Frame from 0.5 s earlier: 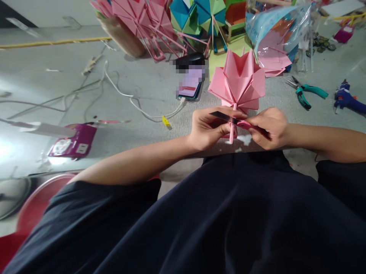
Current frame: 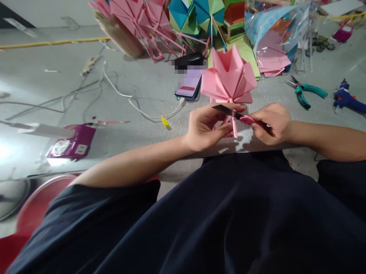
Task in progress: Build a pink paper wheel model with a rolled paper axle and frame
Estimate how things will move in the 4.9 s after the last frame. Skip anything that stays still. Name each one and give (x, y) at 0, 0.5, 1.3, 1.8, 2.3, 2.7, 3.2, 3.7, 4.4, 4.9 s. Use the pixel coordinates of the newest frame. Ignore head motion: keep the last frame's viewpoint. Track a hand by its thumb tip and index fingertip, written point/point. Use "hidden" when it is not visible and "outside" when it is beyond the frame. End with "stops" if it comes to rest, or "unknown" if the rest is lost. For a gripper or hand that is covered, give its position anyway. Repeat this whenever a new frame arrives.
pink paper wheel model with frame: (229, 81) (236, 86) (248, 104) (254, 102) stops
pink-handled knife: (244, 118) (239, 120) (251, 141) (259, 138) (259, 141) (259, 142) (258, 141) (256, 142) (249, 140) (247, 140)
left hand: (240, 129)/(238, 110) (235, 135)/(213, 130) (234, 142)/(231, 153) (253, 137)/(244, 152) (251, 137)/(241, 152) (250, 138)/(239, 152) (252, 138)/(239, 153) (251, 138)/(238, 153) (248, 135)/(236, 151) (244, 135)/(233, 151)
right hand: (249, 127)/(240, 125) (244, 128)/(238, 125) (255, 146)/(251, 147) (263, 145)/(256, 140) (264, 146)/(255, 142) (264, 147)/(255, 143) (264, 147)/(255, 142) (262, 148)/(254, 143) (258, 147)/(249, 144) (255, 146)/(248, 145)

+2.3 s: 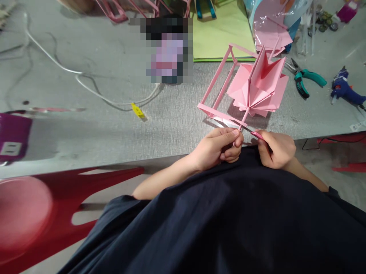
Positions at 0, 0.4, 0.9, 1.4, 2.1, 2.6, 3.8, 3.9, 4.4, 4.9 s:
pink-handled knife: (254, 134) (254, 135) (253, 135) (252, 135) (243, 133) (242, 133) (238, 130) (237, 130) (240, 133) (253, 130)
small pink rolled paper offcut: hidden hidden hidden hidden hidden hidden hidden hidden (227, 129) (237, 145)
left hand: (247, 131)/(235, 147) (246, 131)/(233, 147) (248, 132)/(233, 149) (248, 132)/(233, 149) (243, 128)/(229, 147) (239, 127)/(227, 147) (236, 128)/(226, 146) (235, 128)/(224, 145) (231, 126)/(222, 143) (248, 144)/(239, 160)
right hand: (259, 139)/(251, 135) (260, 140)/(250, 136) (260, 140)/(250, 136) (258, 142)/(249, 137) (253, 141)/(243, 137) (251, 140)/(243, 139) (247, 138)/(239, 136) (247, 139)/(238, 136) (247, 138)/(238, 134) (254, 139)/(247, 138)

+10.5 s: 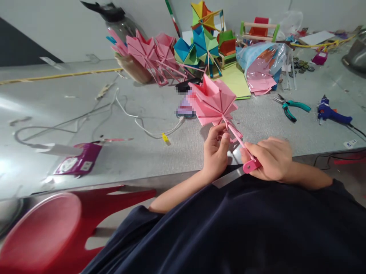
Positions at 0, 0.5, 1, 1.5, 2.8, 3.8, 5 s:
pink paper wheel model with frame: (213, 103) (216, 104) (231, 112) (233, 111) (233, 113) (245, 117) (249, 121)
pink-handled knife: (246, 168) (244, 184) (251, 147) (245, 146) (240, 150) (237, 149) (243, 156)
left hand: (229, 133)/(229, 126) (229, 136)/(224, 135) (229, 142)/(228, 142) (232, 145)/(234, 144) (222, 147)/(221, 148) (227, 152)/(221, 152) (232, 154)/(229, 156)
right hand: (236, 154)/(237, 152) (242, 198)/(239, 182) (251, 151)/(247, 153) (239, 152)/(237, 149) (242, 156)/(234, 149) (235, 154)/(242, 164) (242, 159)/(246, 170)

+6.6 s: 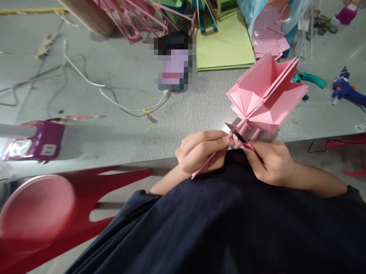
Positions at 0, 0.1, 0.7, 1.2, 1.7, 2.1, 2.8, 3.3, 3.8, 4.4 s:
pink paper wheel model with frame: (265, 96) (263, 95) (262, 94) (255, 86) (258, 80) (281, 97) (284, 80) (276, 87) (266, 81) (268, 86)
pink-handled knife: (245, 144) (245, 143) (243, 142) (238, 136) (248, 128) (253, 127) (241, 153) (245, 160) (249, 135) (252, 133)
left hand: (232, 137)/(229, 143) (232, 138)/(228, 145) (233, 140)/(230, 146) (230, 135)/(225, 139) (229, 124)/(231, 136) (226, 117)/(231, 138) (228, 134)/(232, 149) (229, 143)/(230, 152) (238, 123)/(235, 134) (241, 131)/(237, 137)
right hand: (245, 147)/(246, 156) (244, 147)/(245, 156) (243, 147)/(243, 156) (237, 141)/(240, 151) (243, 133)/(245, 142) (244, 132)/(244, 139) (234, 140)/(229, 117) (236, 145)/(231, 125) (242, 143)/(243, 138) (249, 139)/(246, 145)

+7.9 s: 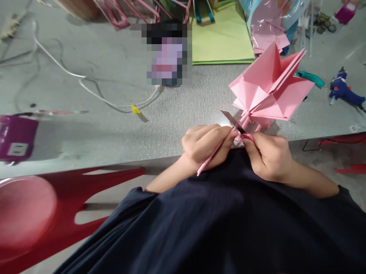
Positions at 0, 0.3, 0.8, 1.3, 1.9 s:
pink paper wheel model with frame: (269, 88) (262, 81) (254, 81) stops
pink-handled knife: (245, 134) (239, 127) (239, 129) (240, 133) (254, 131)
left hand: (234, 130)/(230, 136) (233, 130)/(230, 137) (236, 132)/(232, 138) (234, 132)/(231, 137) (221, 124)/(222, 133)
right hand: (242, 138)/(246, 150) (238, 133)/(244, 148) (238, 135)/(243, 148) (240, 139)/(243, 150) (249, 137)/(241, 143)

